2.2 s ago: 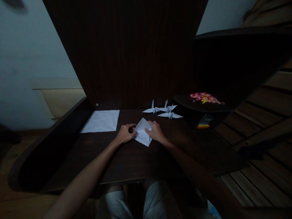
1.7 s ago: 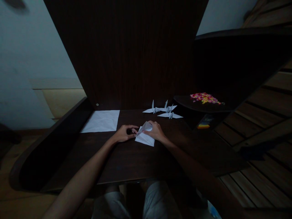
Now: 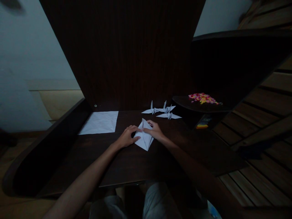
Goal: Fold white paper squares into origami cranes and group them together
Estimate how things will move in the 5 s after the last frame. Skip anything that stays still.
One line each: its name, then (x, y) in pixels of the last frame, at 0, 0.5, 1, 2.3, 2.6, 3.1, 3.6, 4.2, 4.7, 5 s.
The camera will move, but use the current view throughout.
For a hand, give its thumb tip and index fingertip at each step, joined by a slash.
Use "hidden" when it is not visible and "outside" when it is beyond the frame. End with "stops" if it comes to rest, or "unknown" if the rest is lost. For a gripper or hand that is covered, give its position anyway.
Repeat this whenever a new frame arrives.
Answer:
left hand: (140, 137)/(142, 132) (139, 139)/(144, 138) (139, 140)/(145, 135) (137, 135)/(141, 130) (139, 137)/(144, 130) (138, 136)/(138, 126) (136, 132)/(136, 123) (140, 138)/(137, 126) (141, 141)/(139, 127) (142, 136)/(139, 131)
right hand: (143, 129)/(143, 125) (144, 129)/(141, 129) (144, 127)/(144, 125) (144, 130)/(143, 128) (144, 129)/(145, 129) (145, 128)/(142, 129) (141, 133)/(138, 132) (144, 132)/(140, 129) (142, 131)/(143, 126) (141, 129)/(141, 127)

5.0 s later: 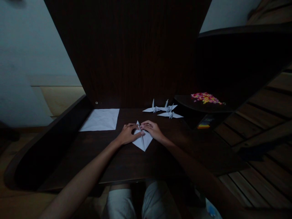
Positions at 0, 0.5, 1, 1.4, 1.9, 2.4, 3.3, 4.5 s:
partly folded white origami paper: (143, 138) (135, 133) (136, 131) (141, 134) (140, 136) (141, 133) (140, 133) (142, 133)
left hand: (143, 134)/(140, 129) (136, 125)/(137, 125) (135, 123)/(135, 122) (138, 129)/(136, 122) (138, 137)/(138, 135) (137, 141)/(138, 135) (135, 139)/(135, 135) (138, 131)/(138, 131)
right hand: (142, 127)/(142, 126) (152, 117)/(148, 116) (142, 127)/(142, 127) (144, 128)/(145, 122) (143, 131)/(141, 129) (146, 135)/(138, 127) (145, 137)/(138, 128) (145, 130)/(143, 125)

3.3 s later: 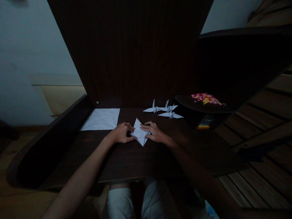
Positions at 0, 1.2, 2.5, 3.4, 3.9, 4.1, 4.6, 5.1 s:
left hand: (136, 139)/(136, 135) (138, 131)/(138, 130) (139, 132)/(139, 121) (141, 131)/(138, 133) (138, 131)/(139, 126) (139, 132)/(140, 125) (139, 132)/(140, 126) (140, 134)/(139, 124)
right hand: (145, 137)/(138, 128) (145, 129)/(144, 125) (143, 129)/(144, 126) (146, 123)/(143, 123) (149, 128)/(145, 123) (146, 130)/(144, 125) (142, 132)/(139, 128) (142, 132)/(140, 124)

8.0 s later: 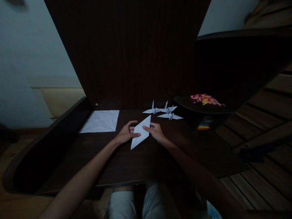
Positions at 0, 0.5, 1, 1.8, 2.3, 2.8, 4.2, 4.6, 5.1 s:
left hand: (141, 135)/(138, 122) (136, 132)/(136, 126) (135, 131)/(137, 127) (136, 132)/(139, 131) (136, 137)/(139, 135) (138, 137)/(140, 136) (139, 140)/(141, 136) (140, 142)/(141, 130) (139, 132)/(140, 131)
right hand: (143, 127)/(143, 125) (146, 128)/(146, 126) (142, 132)/(139, 126) (142, 132)/(140, 131) (143, 136)/(141, 136) (142, 136)/(139, 136) (143, 137)/(139, 134) (144, 132)/(140, 131) (146, 126)/(143, 127)

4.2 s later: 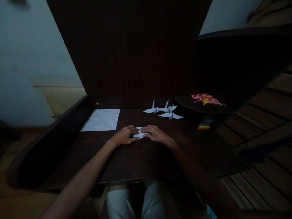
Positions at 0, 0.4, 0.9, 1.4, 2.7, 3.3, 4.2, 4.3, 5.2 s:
partly folded white origami paper: (139, 133) (140, 133) (142, 131) (142, 125) (144, 135) (139, 127) stops
left hand: (139, 139)/(142, 135) (140, 141)/(142, 129) (139, 131)/(141, 130) (140, 127)/(140, 125) (145, 135)/(144, 136) (141, 127)/(141, 129) (142, 129)/(141, 129) stops
right hand: (144, 136)/(139, 133) (144, 131)/(141, 131) (147, 125)/(144, 126) (145, 125)/(145, 123) (142, 128)/(145, 130) (142, 128)/(144, 125) (143, 127)/(144, 125) (142, 128)/(144, 125) (140, 130)/(144, 131)

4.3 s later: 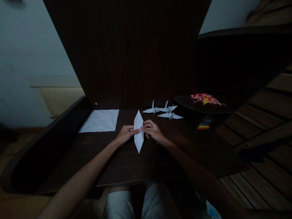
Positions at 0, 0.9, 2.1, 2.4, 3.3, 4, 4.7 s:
left hand: (141, 130)/(142, 130) (142, 131)/(141, 130) (139, 126)/(139, 128) (139, 126)/(138, 129) (140, 126)/(139, 130) (140, 126)/(139, 130) (137, 125)/(137, 123)
right hand: (142, 128)/(144, 126) (140, 131)/(143, 132) (141, 131)/(139, 125) stops

